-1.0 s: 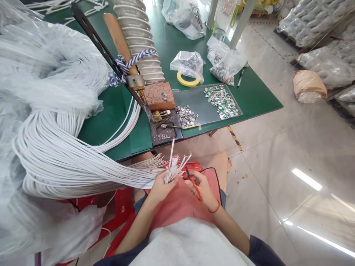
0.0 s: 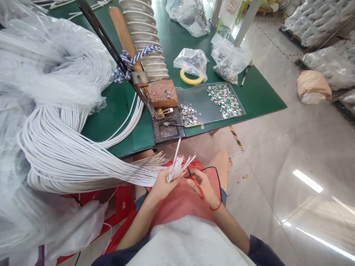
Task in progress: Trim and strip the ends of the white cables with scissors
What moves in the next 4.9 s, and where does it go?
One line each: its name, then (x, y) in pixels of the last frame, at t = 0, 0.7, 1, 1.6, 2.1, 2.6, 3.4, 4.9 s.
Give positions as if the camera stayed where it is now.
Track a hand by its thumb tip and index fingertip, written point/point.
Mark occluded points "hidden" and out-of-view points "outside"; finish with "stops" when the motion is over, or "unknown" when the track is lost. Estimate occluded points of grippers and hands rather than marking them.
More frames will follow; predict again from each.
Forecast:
red-handled scissors: (196, 183) (197, 183) (197, 183) (196, 184) (196, 183) (196, 183) (197, 184) (207, 178)
right hand: (187, 181)/(186, 178) (187, 182)/(187, 177) (187, 182)/(186, 178) (187, 182)/(186, 178) (186, 182)/(187, 178) (187, 183)/(187, 177) (188, 182)/(188, 179) (198, 172)/(198, 171)

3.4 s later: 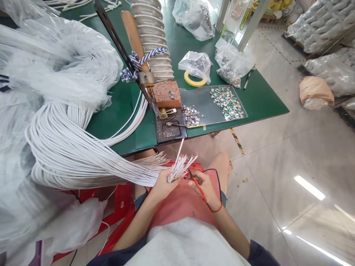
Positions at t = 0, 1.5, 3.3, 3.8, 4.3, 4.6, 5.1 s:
red-handled scissors: (197, 185) (207, 179) (220, 196) (219, 195) (221, 187) (223, 183) (227, 180)
bundle of white cables: (166, 176) (167, 176) (157, 182) (159, 183) (164, 182) (166, 180) (165, 179)
left hand: (183, 175)/(183, 178) (184, 174)/(181, 174) (179, 192)/(170, 194) (179, 193)/(172, 196) (180, 190)/(175, 193) (183, 184)/(175, 190) (183, 184)/(173, 190)
right hand: (189, 183)/(188, 180) (199, 173)/(199, 172) (217, 201)/(205, 197) (215, 197)/(204, 194) (215, 183)/(209, 182) (213, 175)/(212, 178) (219, 171)/(218, 176)

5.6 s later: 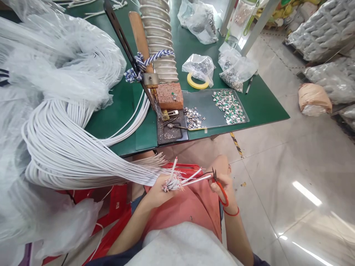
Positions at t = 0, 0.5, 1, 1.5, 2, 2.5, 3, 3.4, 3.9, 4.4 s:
red-handled scissors: (220, 188) (220, 188) (220, 189) (220, 186) (219, 186) (215, 184) (219, 179) (211, 181) (214, 184) (214, 183)
bundle of white cables: (164, 182) (164, 181) (165, 181) (165, 181) (164, 181) (161, 178) (157, 175) (159, 179) stops
left hand: (181, 187)/(175, 192) (182, 185)/(173, 191) (182, 186)/(175, 192) (182, 186)/(173, 191) (182, 186)/(174, 190) (180, 177)/(170, 182) (176, 172)/(168, 179) (178, 179)/(170, 184) stops
right hand: (210, 184)/(206, 181) (211, 185)/(205, 183) (209, 184)/(205, 183) (211, 183)/(206, 182) (208, 180)/(206, 183) (206, 178)/(206, 182) (209, 171)/(210, 178) (203, 177)/(200, 177) (205, 180)/(201, 180) (205, 179)/(202, 181)

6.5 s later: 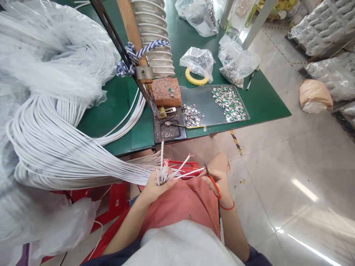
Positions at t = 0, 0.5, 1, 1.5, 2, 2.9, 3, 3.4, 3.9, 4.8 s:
red-handled scissors: (212, 182) (212, 183) (209, 177) (199, 164) (201, 169) (212, 174) (207, 179) (187, 206) (158, 209) (148, 191)
bundle of white cables: (159, 178) (159, 177) (162, 177) (162, 173) (164, 176) (154, 177) (155, 181) (148, 195) (130, 199) (122, 201)
left hand: (177, 179)/(168, 182) (177, 175)/(167, 180) (178, 173)/(174, 176) (174, 168)/(175, 167) (178, 171)/(179, 171) (170, 168)/(166, 176) (172, 174)/(168, 178) (170, 200)/(171, 193) (150, 198)/(147, 194) (147, 201)/(138, 203)
right hand: (202, 176)/(200, 179) (203, 177)/(201, 179) (200, 170)/(203, 178) (193, 158)/(198, 166) (196, 162)/(193, 164) (208, 165)/(208, 175) unknown

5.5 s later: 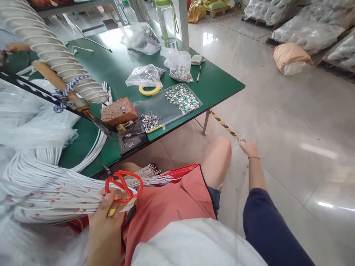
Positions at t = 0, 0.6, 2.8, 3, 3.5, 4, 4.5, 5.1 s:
red-handled scissors: (121, 185) (129, 186) (150, 191) (156, 189) (164, 186) (164, 192) (169, 189) (165, 188)
bundle of white cables: (92, 199) (97, 202) (132, 196) (136, 194) (131, 196) (134, 197) (140, 197) (136, 194)
left hand: (116, 191)/(113, 200) (122, 195)/(119, 202) (149, 192)/(149, 198) (154, 191)/(157, 198) (143, 188)/(146, 194) (150, 188)/(149, 196) (153, 192)/(156, 200) (151, 187)/(149, 196)

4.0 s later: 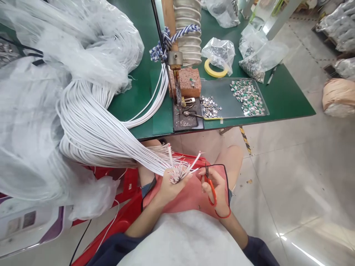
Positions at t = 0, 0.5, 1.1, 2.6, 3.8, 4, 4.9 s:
red-handled scissors: (210, 185) (213, 185) (212, 182) (208, 185) (209, 186) (209, 183) (217, 177)
bundle of white cables: (172, 174) (178, 177) (176, 173) (174, 173) (174, 172) (173, 171) (173, 167)
left hand: (191, 173)/(186, 179) (194, 179)/(191, 187) (193, 174)/(186, 181) (191, 172)/(185, 181) (191, 171)/(184, 179) (190, 170)/(184, 178) (188, 165)/(187, 173)
right hand: (203, 182)/(201, 175) (202, 179)/(201, 179) (205, 178)/(200, 174) (197, 182)/(194, 179) (196, 180)/(200, 185) (198, 177)/(201, 182) (209, 169)/(206, 172)

